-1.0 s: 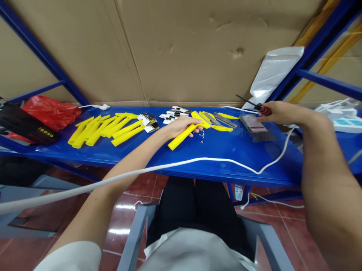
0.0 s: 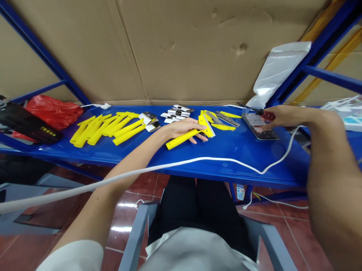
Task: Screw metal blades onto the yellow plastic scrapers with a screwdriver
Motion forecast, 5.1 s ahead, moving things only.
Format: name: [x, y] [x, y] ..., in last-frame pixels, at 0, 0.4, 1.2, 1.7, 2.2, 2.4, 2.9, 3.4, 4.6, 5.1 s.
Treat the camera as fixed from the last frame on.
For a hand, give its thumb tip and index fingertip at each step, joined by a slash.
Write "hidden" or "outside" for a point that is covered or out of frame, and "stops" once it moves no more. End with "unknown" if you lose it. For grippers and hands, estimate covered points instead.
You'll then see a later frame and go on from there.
yellow plastic scraper: [190, 135] [190, 135] [190, 127] [184, 123] [185, 125] [187, 124] [193, 129] [192, 132] [182, 113] [185, 117]
red and black screwdriver: [263, 114] [264, 112] [239, 116] [221, 120] [209, 121] [215, 118] [224, 109] [222, 113] [214, 126] [211, 129]
left hand: [210, 130]/[210, 131] [208, 131]/[209, 132] [208, 120]/[211, 121] [199, 114]/[200, 115] [200, 116]/[201, 118] [200, 115]/[201, 116] [207, 119]/[208, 120] [209, 123]/[209, 124] [192, 96]/[189, 98] [196, 100]/[194, 103]

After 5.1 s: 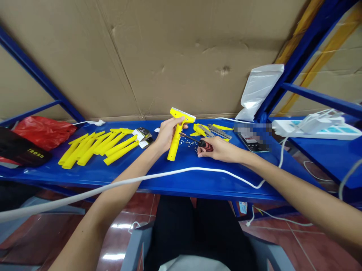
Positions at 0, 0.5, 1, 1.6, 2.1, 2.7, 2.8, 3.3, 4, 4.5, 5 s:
yellow plastic scraper: [178, 133] [185, 146] [190, 152] [192, 151] [190, 149] [189, 148] [189, 148] [198, 136] [199, 130] [165, 119] [167, 122]
red and black screwdriver: [204, 145] [230, 117] [216, 127] [216, 125] [219, 124] [218, 125] [220, 125] [226, 120] [230, 117] [223, 120] [214, 125]
left hand: [186, 117]/[185, 119] [200, 136]/[201, 137] [209, 145]/[205, 149] [211, 145]/[208, 150] [208, 140]/[206, 143] [207, 142]/[201, 136] [206, 142]/[199, 130] [196, 144]/[211, 141] [199, 138]/[208, 133] [169, 111]/[168, 100] [173, 112]/[169, 101]
right hand: [196, 155]/[204, 153] [208, 127]/[224, 127] [199, 137]/[213, 135] [199, 135]/[210, 134] [202, 134]/[213, 133] [201, 136]/[213, 133] [201, 135]/[214, 132] [206, 129]/[219, 128] [212, 119]/[221, 124] [207, 124]/[215, 127] [204, 134]/[210, 132]

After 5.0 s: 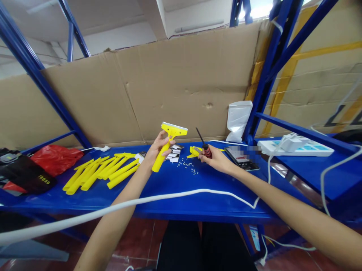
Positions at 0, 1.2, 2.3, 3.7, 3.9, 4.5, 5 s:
yellow plastic scraper: [166, 147] [168, 148] [180, 160] [183, 162] stops
red and black screwdriver: [206, 148] [202, 161] [214, 144] [209, 148] stops
left hand: [170, 139]/[168, 131] [172, 142]/[169, 132] [187, 152]/[185, 144] [190, 156]/[191, 143] [190, 155]/[191, 144] [190, 156]/[191, 144] [191, 156]/[192, 147]
right hand: [198, 156]/[204, 155] [198, 175]/[202, 169] [200, 152]/[209, 150] [197, 156]/[207, 153] stops

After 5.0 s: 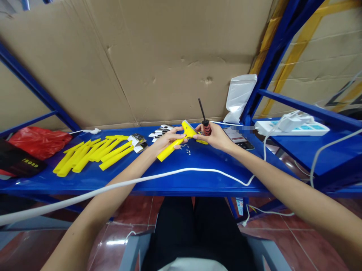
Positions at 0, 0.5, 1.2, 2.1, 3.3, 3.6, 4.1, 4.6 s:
yellow plastic scraper: [177, 143] [176, 140] [169, 135] [168, 137] [160, 134] [160, 132] [159, 129] [167, 137]
red and black screwdriver: [206, 126] [209, 123] [210, 121] hidden [195, 140] [194, 142] [196, 140] [207, 127]
left hand: [185, 137]/[187, 128] [183, 133]/[184, 123] [176, 126]/[172, 120] [173, 130]/[173, 119] [164, 128]/[165, 115] [163, 127]/[162, 115] [162, 123]/[159, 114] [173, 130]/[172, 122]
right hand: [191, 137]/[201, 133] [194, 133]/[204, 130] [195, 128]/[204, 130] unknown

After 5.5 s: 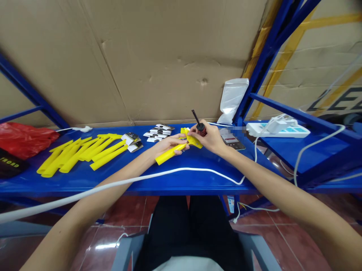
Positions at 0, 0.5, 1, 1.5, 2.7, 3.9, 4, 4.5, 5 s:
yellow plastic scraper: [179, 148] [179, 147] [179, 148] [179, 149] [182, 161] [178, 165] [177, 164] [181, 166] [183, 168]
red and black screwdriver: [201, 128] [202, 125] [203, 124] [201, 126] [199, 128] [214, 111] [233, 105] [282, 131] [277, 147]
left hand: [187, 142]/[190, 136] [186, 142]/[188, 135] [187, 143]/[189, 136] [188, 144]/[188, 137] [192, 151]/[189, 142] [185, 152]/[177, 147] [183, 151]/[176, 146] [191, 153]/[180, 147] [193, 155]/[181, 148]
right hand: [188, 132]/[198, 132] [188, 133]/[199, 130] [186, 132]/[199, 131] [187, 134]/[198, 132] [189, 144]/[192, 139] [201, 123]/[208, 120] [219, 117]/[227, 115] [267, 147]/[276, 130] [270, 145]/[300, 138]

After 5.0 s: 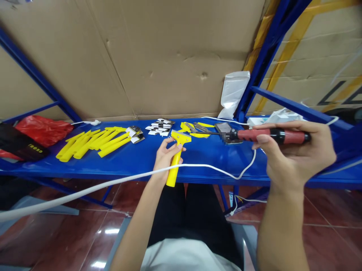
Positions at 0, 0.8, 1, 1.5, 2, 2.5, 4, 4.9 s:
red and black screwdriver: [257, 135] [224, 137] [223, 137] [222, 141] [218, 146] [213, 149] [222, 139] [220, 138]
right hand: [251, 134]/[278, 127] [223, 139]/[235, 129] [223, 139]/[234, 129] [221, 146]/[231, 135] [217, 153]/[223, 145] [213, 156]/[213, 152] [216, 142]/[239, 122] [217, 143]/[233, 123]

